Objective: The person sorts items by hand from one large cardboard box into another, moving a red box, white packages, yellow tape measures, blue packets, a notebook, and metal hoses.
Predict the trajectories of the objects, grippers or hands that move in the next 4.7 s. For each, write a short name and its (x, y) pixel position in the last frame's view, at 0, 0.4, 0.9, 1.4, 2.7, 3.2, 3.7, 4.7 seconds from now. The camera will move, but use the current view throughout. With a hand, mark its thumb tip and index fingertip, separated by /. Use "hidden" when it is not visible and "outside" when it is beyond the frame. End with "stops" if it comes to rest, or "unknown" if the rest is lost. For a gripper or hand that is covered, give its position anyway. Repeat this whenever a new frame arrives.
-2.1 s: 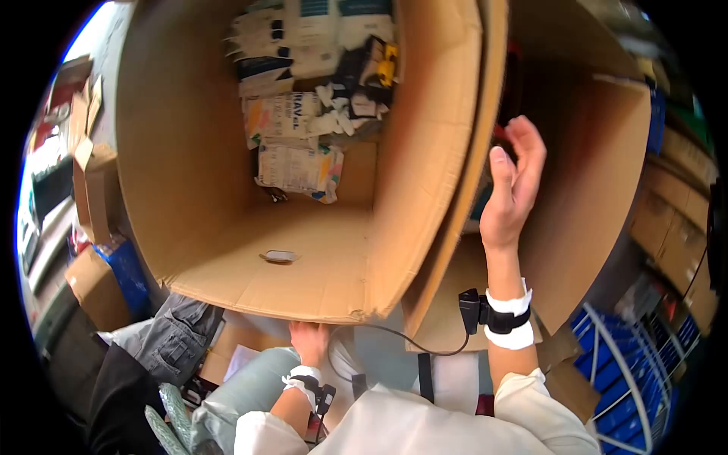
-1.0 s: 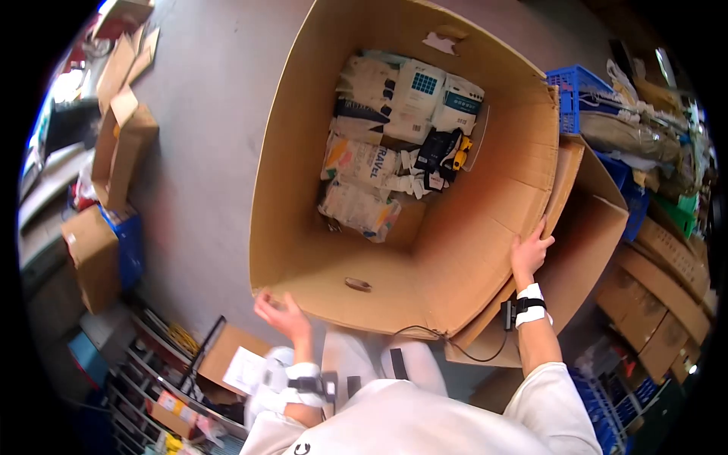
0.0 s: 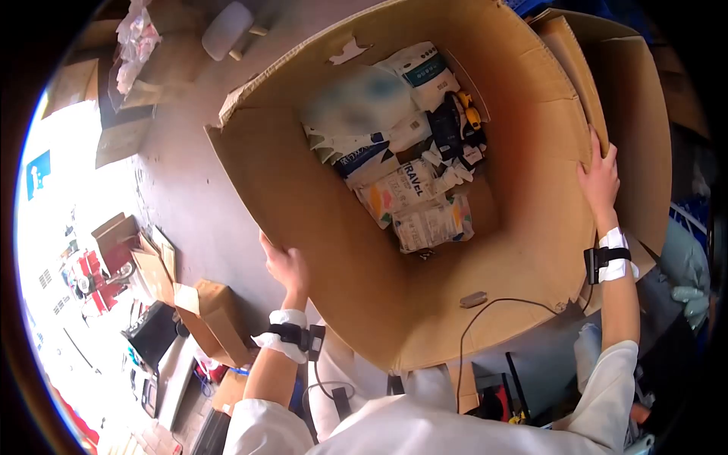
large worn cardboard box with handle holes: (415, 182) (384, 183) (362, 181) (366, 179) (398, 173) stops
stack of white packages with teal grid: (375, 102) (375, 102) (370, 93) (332, 124) (420, 244) (410, 252) (413, 237) (494, 349)
teal packets: hidden hidden hidden (343, 84) (334, 97) (344, 87) (340, 147) (394, 285)
left hand: (284, 243)/(264, 224) (298, 237)/(298, 229) (286, 256)/(288, 256) (287, 258)/(288, 254) (376, 103)/(344, 90) (353, 108)/(337, 107) (333, 137)/(336, 135) (449, 346)/(456, 332)
right hand: (586, 160)/(594, 122) (465, 152)/(479, 141) (372, 114)/(392, 96) (337, 119)/(368, 98) (432, 252)/(439, 246) (422, 262)/(426, 258) (434, 269)/(424, 255) (513, 378)/(503, 351)

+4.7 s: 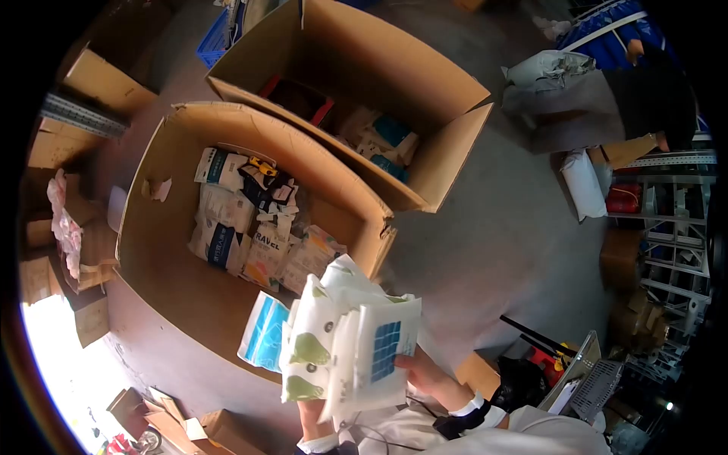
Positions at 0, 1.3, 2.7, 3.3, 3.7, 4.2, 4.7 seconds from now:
large worn cardboard box with handle holes: (250, 233) (250, 233) (250, 233) (271, 259) (259, 259) (282, 244) (267, 262)
stack of white packages with teal grid: (355, 341) (418, 142) (422, 126) stops
teal packets: (265, 332) (376, 153) hidden hidden hidden hidden hidden
pair of yellow tape measures: (263, 166) (263, 166) (263, 166) (263, 166) (263, 166) (274, 199) (276, 199)
left hand: (314, 361)/(325, 344) (385, 140)/(394, 144) (389, 366)/(384, 388) (310, 396)/(294, 403) (260, 404)/(252, 414) (260, 400)/(259, 410) (258, 401)/(259, 413)
right hand: (393, 360)/(379, 336) (428, 126)/(429, 138) (410, 143)/(401, 138) (374, 321)/(355, 309) (284, 342)/(286, 333) (283, 203)/(267, 191) (280, 201)/(272, 191)

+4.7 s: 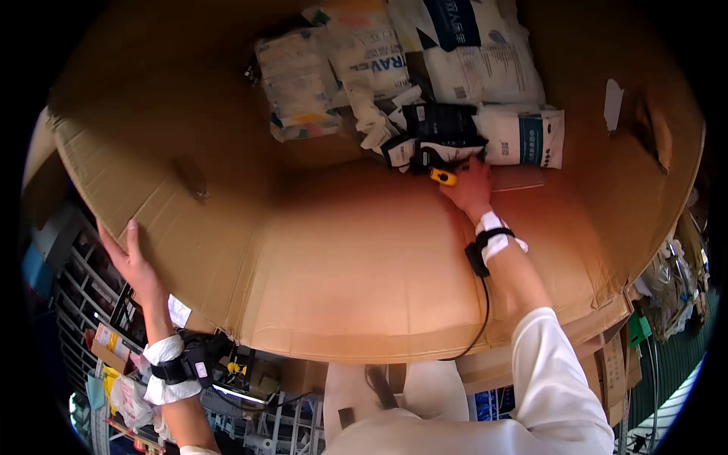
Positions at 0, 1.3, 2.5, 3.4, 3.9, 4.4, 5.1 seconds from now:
large worn cardboard box with handle holes: (370, 171) (469, 177) stops
pair of yellow tape measures: (446, 176) (329, 342) (349, 368) outside (445, 439) (441, 408) (481, 407)
white packages with teal band: (520, 136) (518, 138) (518, 218) outside (477, 395) (484, 287) (496, 291)
left hand: (128, 221)/(107, 211) (295, 349)/(333, 326) (309, 364)/(347, 336) outside/(362, 439) (443, 440)/(439, 431) (443, 410)/(435, 398) (483, 411)/(479, 393)
right hand: (443, 189)/(458, 173) (517, 155)/(508, 105) (520, 236)/(515, 173) outside/(444, 435) (484, 399)/(480, 382) (488, 294)/(484, 282) (498, 364)/(492, 351)

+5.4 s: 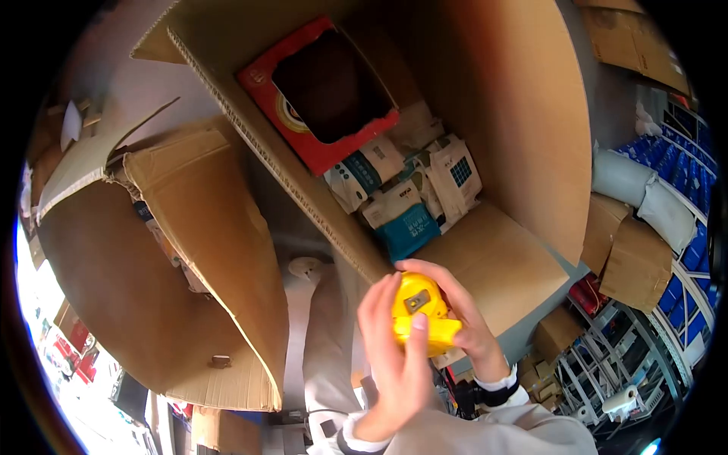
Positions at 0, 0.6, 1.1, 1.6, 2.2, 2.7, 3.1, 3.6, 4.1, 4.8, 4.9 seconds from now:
large worn cardboard box with handle holes: (165, 273) (165, 273) (165, 273) (165, 273) (165, 273) (165, 273) (205, 288) (227, 291) (241, 286) (250, 278) (246, 283)
pair of yellow tape measures: (422, 313) (402, 115) (357, 107) (415, 110) hidden hidden hidden hidden hidden hidden hidden
bunch of dark blue packets: (220, 209) (220, 209) (220, 209) (220, 209) (220, 209) (220, 209) (217, 218) (260, 200) (272, 198) (258, 210) (241, 229)
left hand: (422, 320)/(395, 281) (377, 271)/(380, 243) (367, 269)/(372, 256) (357, 275)/(362, 265) (352, 301)/(347, 287) (218, 359)/(203, 328) (276, 373)/(254, 344) (279, 373)/(254, 346) (277, 373)/(255, 347) (271, 373)/(252, 349) (245, 375)/(236, 347)
right hand: (463, 339)/(411, 262) (417, 95)/(409, 98) (359, 123)/(364, 95) (434, 132)/(429, 130) (454, 315)/(439, 316) (118, 300)/(125, 302) (201, 240)/(180, 227) (236, 227)/(218, 223) (250, 224)/(235, 218) (235, 235)/(222, 232) (214, 271)/(208, 257)

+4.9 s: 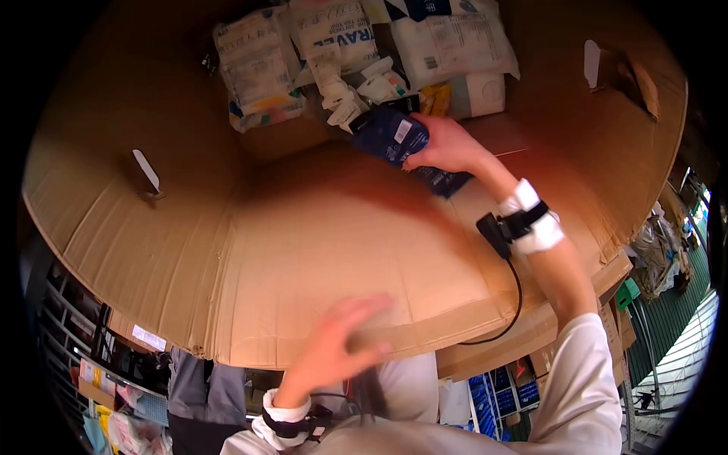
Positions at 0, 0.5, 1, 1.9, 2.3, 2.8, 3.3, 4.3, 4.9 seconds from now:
bunch of dark blue packets: (404, 146) (295, 285) (334, 294) (338, 290) (337, 288) (333, 289) (312, 286) (321, 298) (321, 298)
blue packet bunched with small white packets: (377, 121) (377, 121) (382, 142) (333, 139) (354, 121) (367, 102) (381, 97) (366, 148) (368, 116)
left hand: (385, 354)/(390, 303) (311, 309)/(284, 266) (340, 319)/(309, 269) (340, 308)/(310, 268) (332, 312)/(308, 268) (335, 309)/(313, 272) (300, 309)/(306, 275) (289, 315)/(296, 269) (293, 322)/(300, 273)
right hand: (412, 169)/(405, 133) (291, 282)/(301, 235) (392, 157)/(388, 140) (337, 150)/(326, 139) (362, 136)/(363, 92) (369, 122)/(384, 92) (381, 122)/(402, 89) (387, 166)/(369, 131) (372, 133)/(379, 98)

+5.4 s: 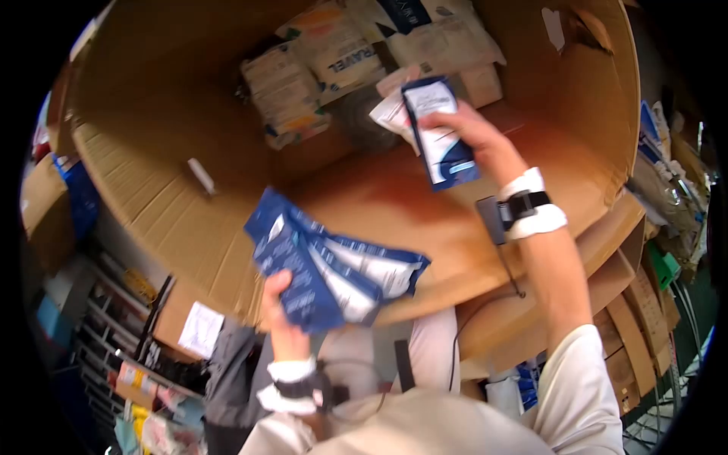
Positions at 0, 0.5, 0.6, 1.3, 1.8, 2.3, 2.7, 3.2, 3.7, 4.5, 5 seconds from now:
bunch of dark blue packets: (318, 267) (473, 362) (474, 376) (489, 368) (516, 343) (538, 340) (521, 335) (485, 299) (450, 267) hidden hidden
blue packet bunched with small white packets: (430, 127) (585, 374) (552, 379) (439, 272) (459, 281) (459, 281) (459, 281) (459, 281) (459, 281) hidden hidden
single blue and white packet: hidden hidden hidden hidden (415, 320) (432, 282) (421, 286) (408, 289) (408, 289) hidden hidden
left hand: (283, 274)/(295, 238) (472, 383)/(482, 311) (475, 395)/(485, 332) (502, 384)/(503, 351) (519, 348)/(512, 330) (546, 345)/(539, 328) (524, 346)/(525, 314) (510, 354)/(517, 328) (469, 287)/(462, 257) (411, 113)/(430, 110) (406, 111)/(425, 97)
right hand: (423, 120)/(415, 109) (563, 392)/(572, 359) (540, 392)/(541, 371) (429, 278)/(443, 262) (504, 377)/(506, 344) (487, 332)/(487, 319) (511, 331)/(503, 304) (480, 314)/(491, 297) (442, 285)/(453, 276) (548, 195)/(592, 192) (547, 196)/(591, 197)

